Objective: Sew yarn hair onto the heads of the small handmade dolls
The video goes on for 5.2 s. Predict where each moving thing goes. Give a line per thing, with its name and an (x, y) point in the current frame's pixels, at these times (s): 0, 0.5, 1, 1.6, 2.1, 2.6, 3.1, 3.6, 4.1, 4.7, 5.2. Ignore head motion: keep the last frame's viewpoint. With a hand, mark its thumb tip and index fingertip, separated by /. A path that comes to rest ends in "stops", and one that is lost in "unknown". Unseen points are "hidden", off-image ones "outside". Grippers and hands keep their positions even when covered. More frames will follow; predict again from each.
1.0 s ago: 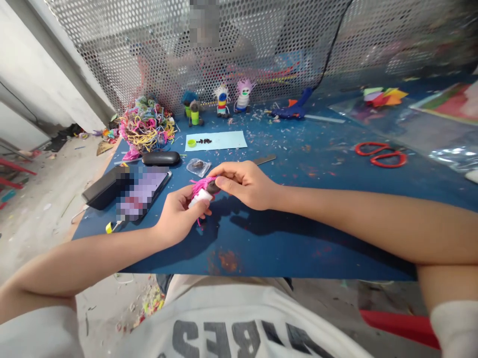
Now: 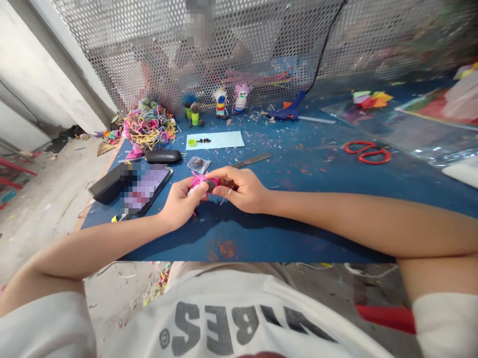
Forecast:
small doll with pink yarn hair and white body: (200, 187) (202, 189) (202, 190) (199, 188) (191, 185) (197, 192) (207, 189) (217, 187) (210, 199) stops
left hand: (213, 180)/(206, 195) (212, 180)/(207, 194) (215, 181)/(206, 195) (219, 194)/(201, 198) (202, 176)/(193, 188) (189, 191)/(195, 170) (205, 206)/(189, 157) (208, 210)/(199, 175) (203, 188)/(205, 178) (207, 196)/(207, 180) (213, 200)/(208, 182)
right hand: (208, 193)/(201, 181) (212, 191)/(204, 177) (205, 200)/(210, 191) (201, 195)/(210, 190) (207, 194)/(208, 173) (198, 200)/(197, 189) (200, 208)/(199, 182) (213, 204)/(209, 190) (201, 214)/(207, 201) (202, 216)/(203, 201) (198, 216)/(207, 205)

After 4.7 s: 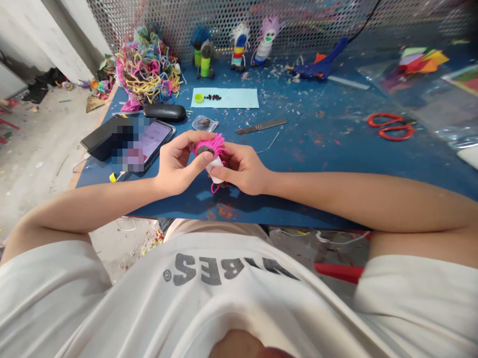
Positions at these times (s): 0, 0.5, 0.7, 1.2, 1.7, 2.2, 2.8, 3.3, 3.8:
small doll with pink yarn hair and white body: (212, 160) (213, 159) (213, 159) (213, 157) (214, 150) stops
left hand: (213, 156)/(213, 139) (218, 160)/(213, 142) (216, 151)/(214, 141) (212, 149)/(212, 137) (204, 150)/(205, 126) (208, 138)/(212, 133) (207, 143)/(212, 134) (209, 133)/(209, 144) (182, 118)/(202, 140)
right hand: (204, 177)/(205, 163) (200, 177)/(209, 168) (200, 177)/(203, 164) (202, 170)/(206, 163) (213, 158)/(210, 159) (209, 158)/(211, 160) (205, 162)/(208, 156) (198, 167)/(207, 155) (206, 157)/(209, 158)

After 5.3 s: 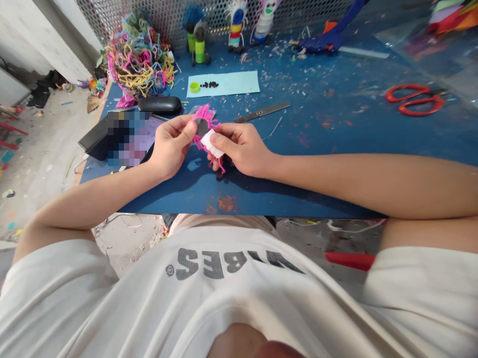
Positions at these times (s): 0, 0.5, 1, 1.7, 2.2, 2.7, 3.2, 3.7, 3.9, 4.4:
small doll with pink yarn hair and white body: (208, 138) (208, 134) (213, 134) (219, 148) (216, 147) (216, 147) (217, 148) (217, 147) (214, 144) (212, 145)
left hand: (197, 120)/(203, 126) (202, 133)/(203, 114) (206, 158)/(206, 114) (209, 168)/(215, 149) (209, 169)/(207, 142) (201, 172)/(205, 137) (200, 170)/(202, 145) (198, 170)/(200, 143) (197, 163)/(197, 142) (210, 156)/(213, 137)
right hand: (205, 137)/(208, 148) (207, 132)/(206, 143) (206, 129)/(214, 145) (209, 126)/(228, 149) (211, 128)/(223, 148) (209, 130)/(221, 148) (211, 132)/(221, 148) (208, 127)/(222, 147) (210, 124)/(224, 146) (224, 133)/(214, 144)

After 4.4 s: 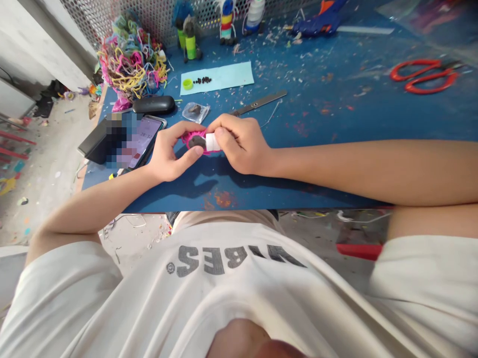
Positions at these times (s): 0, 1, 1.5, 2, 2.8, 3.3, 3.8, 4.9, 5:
small doll with pink yarn hair and white body: (206, 142) (206, 136) (204, 136) (221, 134) (236, 145) stops
right hand: (215, 129)/(208, 141) (213, 122)/(208, 136) (212, 122)/(207, 135) (231, 120)/(220, 130) (236, 138)/(231, 143) stops

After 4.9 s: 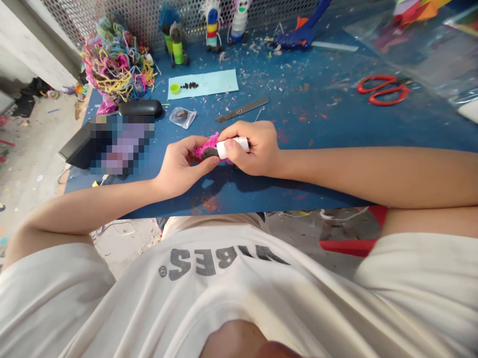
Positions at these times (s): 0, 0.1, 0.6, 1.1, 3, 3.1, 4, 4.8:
small doll with pink yarn hair and white body: (220, 150) (220, 150) (221, 150) (221, 146) (217, 139) (214, 141) (206, 150) (203, 154)
left hand: (226, 163)/(216, 148) (227, 166)/(217, 148) (223, 157)/(216, 152) (220, 154)/(216, 145) (222, 169)/(205, 120) (222, 165)/(209, 128) (202, 132)/(212, 162) (207, 129)/(212, 161)
right hand: (222, 143)/(217, 148) (222, 142)/(217, 148) (222, 145)/(216, 148) (227, 134)/(220, 146) (226, 121)/(215, 129) (220, 125)/(211, 128) (228, 175)/(212, 147) (227, 173)/(210, 132)

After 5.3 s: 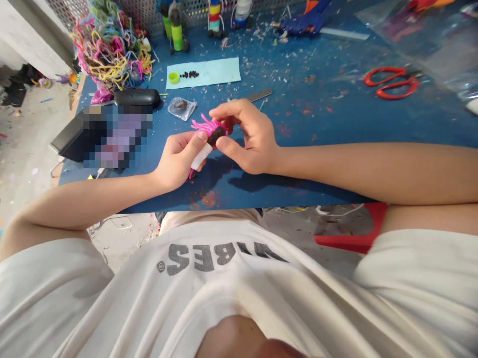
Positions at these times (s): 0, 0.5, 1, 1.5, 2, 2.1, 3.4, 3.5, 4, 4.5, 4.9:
left hand: (222, 126)/(203, 158) (220, 121)/(207, 156) (226, 123)/(208, 160) (227, 124)/(207, 159) (216, 117)/(213, 154) (212, 116)/(213, 151) (222, 127)/(208, 149) (223, 126)/(208, 149) (221, 122)/(208, 152) stops
right hand: (219, 145)/(204, 123) (218, 129)/(203, 129) (221, 126)/(212, 133) (215, 137)/(209, 135) (225, 119)/(208, 127) (227, 118)/(211, 130) (218, 124)/(216, 134) (217, 122)/(216, 133) (216, 130)/(214, 132) (210, 137)/(215, 136) (213, 133)/(216, 134)

